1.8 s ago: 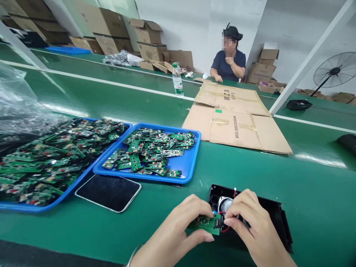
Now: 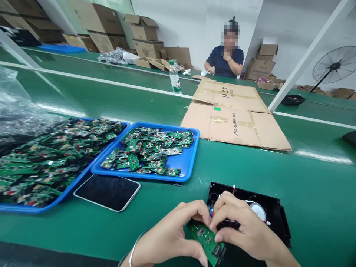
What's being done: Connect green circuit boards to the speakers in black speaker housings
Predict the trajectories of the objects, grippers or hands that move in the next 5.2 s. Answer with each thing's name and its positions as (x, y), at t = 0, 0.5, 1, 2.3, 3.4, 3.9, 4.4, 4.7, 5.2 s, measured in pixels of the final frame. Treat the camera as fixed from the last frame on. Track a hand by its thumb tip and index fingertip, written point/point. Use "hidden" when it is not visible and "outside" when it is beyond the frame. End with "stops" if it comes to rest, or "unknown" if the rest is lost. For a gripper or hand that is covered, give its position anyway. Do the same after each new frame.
green circuit board: (207, 240) (205, 231) (203, 223) (228, 217) (229, 211) (225, 207) (231, 209) (233, 210) (229, 212)
left hand: outside/(209, 232) (213, 229)/(219, 228) (209, 222)/(218, 224) (232, 218)/(231, 211) (229, 212)/(237, 208) (227, 208)/(227, 202) (234, 210)/(231, 207) (238, 212)/(234, 212) (234, 212)/(233, 213)
right hand: (215, 237)/(215, 238) (226, 220)/(223, 227) (225, 213)/(220, 225) (254, 213)/(251, 216) (240, 210)/(236, 211) (233, 206)/(231, 201) (248, 214)/(243, 215) (247, 212)/(241, 216) (240, 210)/(238, 203)

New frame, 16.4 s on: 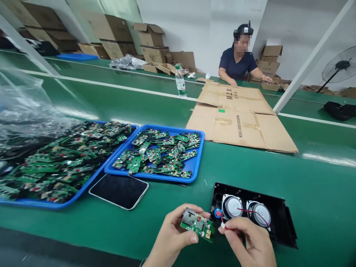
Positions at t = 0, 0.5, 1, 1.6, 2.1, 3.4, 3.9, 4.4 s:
green circuit board: (197, 224) (200, 218) (204, 223) (213, 244) (211, 245) (213, 236) (224, 228) (234, 221)
left hand: (201, 237)/(201, 213) (203, 220)/(208, 196) (208, 230)/(212, 210) (214, 245)/(220, 225) (209, 243)/(220, 231) (213, 233)/(222, 221) unknown
right hand: (228, 228)/(223, 231) (228, 224)/(223, 226) (227, 223)/(224, 227) (220, 233)/(220, 237) (216, 233)/(219, 239) (216, 223)/(217, 238) (265, 217)/(271, 221) (261, 211)/(255, 212)

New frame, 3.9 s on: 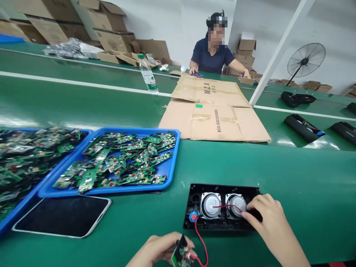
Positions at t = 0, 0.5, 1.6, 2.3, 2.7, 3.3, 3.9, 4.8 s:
green circuit board: (197, 235) (208, 225) (215, 215) (213, 224) (210, 217) (212, 213) (212, 212) (212, 216)
right hand: (242, 210)/(247, 212) (236, 207)/(230, 209) (221, 215)/(219, 225) (221, 218)/(216, 218) (220, 212)/(218, 201) (225, 217)/(220, 221) (225, 217)/(219, 219) (220, 214)/(216, 210)

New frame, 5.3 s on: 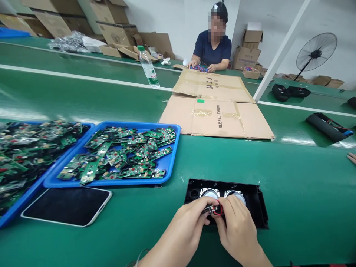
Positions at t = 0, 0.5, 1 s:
green circuit board: (211, 210) (212, 202) (212, 205)
left hand: (206, 212)/(223, 206) (210, 205)/(221, 200) (211, 207)/(223, 203)
right hand: (219, 210)/(215, 207) (219, 205)/(216, 197) (220, 207)/(217, 200)

